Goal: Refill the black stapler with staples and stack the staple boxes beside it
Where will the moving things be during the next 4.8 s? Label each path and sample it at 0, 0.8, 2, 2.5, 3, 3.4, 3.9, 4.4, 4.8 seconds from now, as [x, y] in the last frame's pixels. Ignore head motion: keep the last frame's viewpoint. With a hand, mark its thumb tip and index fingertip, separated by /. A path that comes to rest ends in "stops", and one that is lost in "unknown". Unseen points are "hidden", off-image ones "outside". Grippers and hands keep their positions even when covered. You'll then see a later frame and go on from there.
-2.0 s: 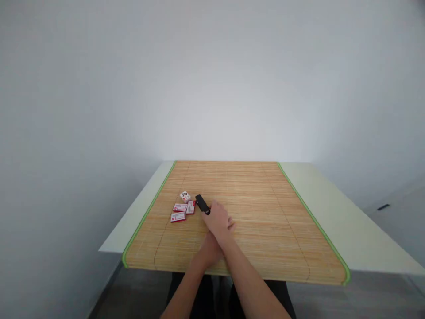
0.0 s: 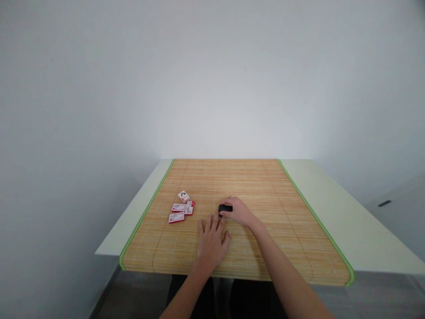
black stapler: [226, 210] [230, 211] [241, 212] stops
red and white staple box: [189, 207] [189, 207] [189, 207] [190, 208] [205, 216] [216, 220] [231, 234] stops
left hand: [227, 234]/[227, 217] [226, 233]/[228, 215] [225, 234]/[226, 216] [190, 212]/[186, 205] [204, 225]/[203, 218] [211, 227]/[210, 212] [226, 241]/[224, 230] [229, 242]/[227, 231] [230, 243]/[226, 232]
right hand: [223, 213]/[221, 206] [234, 207]/[232, 200] [278, 222]/[279, 210] [276, 231]/[274, 222] [278, 232]/[274, 225] [277, 232]/[272, 226] [252, 240]/[251, 237] [244, 240]/[242, 238] [243, 241]/[240, 230]

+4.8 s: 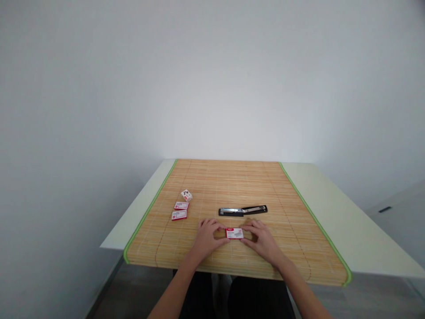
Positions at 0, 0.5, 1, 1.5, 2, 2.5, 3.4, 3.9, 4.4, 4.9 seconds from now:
strip of silver staples: hidden [229, 235] [229, 234] [236, 233] [243, 231] [235, 230] [250, 231] [241, 237] [237, 238] [233, 213]
left hand: [231, 241]/[227, 230] [225, 242]/[222, 231] [226, 242]/[222, 231] [226, 242]/[221, 231] [226, 241]/[222, 231] [226, 241]/[222, 231] [224, 241]/[222, 230] [228, 242]/[227, 230] [230, 242]/[229, 229] [222, 221]/[220, 214]
right hand: [243, 239]/[241, 228] [251, 241]/[248, 231] [231, 235]/[229, 234] [227, 236]/[226, 234] [241, 235]/[241, 233] [239, 231]/[236, 229] [250, 233]/[250, 233] [245, 239]/[246, 239] [240, 241]/[241, 241] [236, 216]/[236, 215]

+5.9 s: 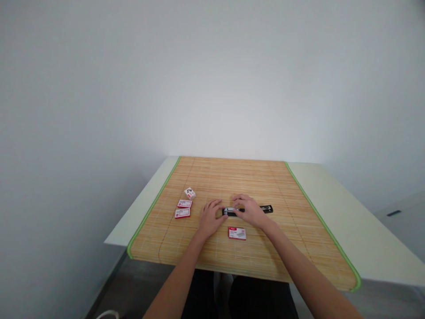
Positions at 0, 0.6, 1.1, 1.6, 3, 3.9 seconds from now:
black stapler: [246, 211] [247, 211] [247, 211] [244, 211] [251, 217] [251, 222]
left hand: [226, 216]/[226, 208] [226, 216]/[226, 209] [227, 216]/[227, 208] [227, 216]/[227, 208] [224, 216]/[227, 211] [241, 255]/[241, 228]
right hand: [236, 210]/[234, 209] [237, 212]/[236, 209] [237, 213]/[236, 212] [254, 211]/[251, 197] [250, 217]/[251, 207] [255, 227]/[253, 220]

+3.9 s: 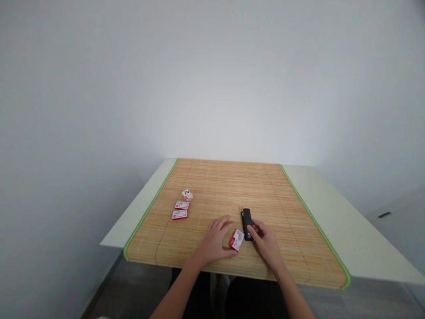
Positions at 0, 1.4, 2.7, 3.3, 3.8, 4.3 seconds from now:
red and white staple box: [236, 240] [235, 231] [236, 236] stops
red and white staple box: [180, 214] [180, 214] [201, 220] [233, 229] stops
left hand: [236, 255]/[237, 228] [238, 243]/[234, 223] [204, 226]/[200, 214] [233, 242]/[233, 221] [236, 242]/[237, 220] [198, 211]/[190, 204]

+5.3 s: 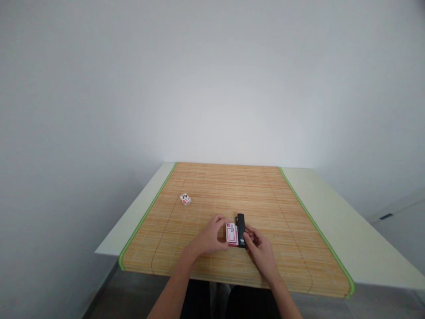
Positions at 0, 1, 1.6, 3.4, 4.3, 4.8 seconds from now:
small white patterned staple box: [185, 199] [185, 199] [186, 200] [232, 218] stops
left hand: [228, 246]/[234, 223] [235, 248]/[230, 222] [187, 196]/[184, 192] [232, 220]/[235, 215] [229, 222]/[229, 214] [228, 223]/[232, 217]
right hand: [246, 234]/[244, 226] [246, 235]/[242, 227] [246, 234]/[247, 222] [235, 248]/[242, 228] [236, 245]/[241, 227] [239, 245]/[241, 227]

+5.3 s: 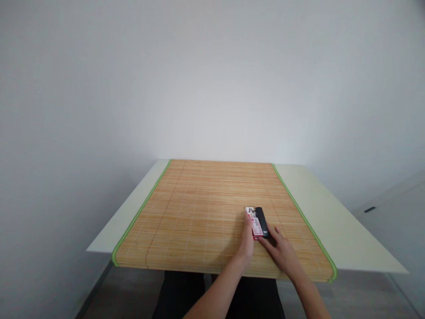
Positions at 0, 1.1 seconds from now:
black stapler: [262, 222] [281, 219]
red and white staple box: [256, 227] [275, 223]
small white patterned staple box: [250, 212] [268, 209]
left hand: [250, 214]/[259, 213] [268, 210]/[277, 209]
right hand: [263, 238]/[262, 223] [282, 236]/[280, 222]

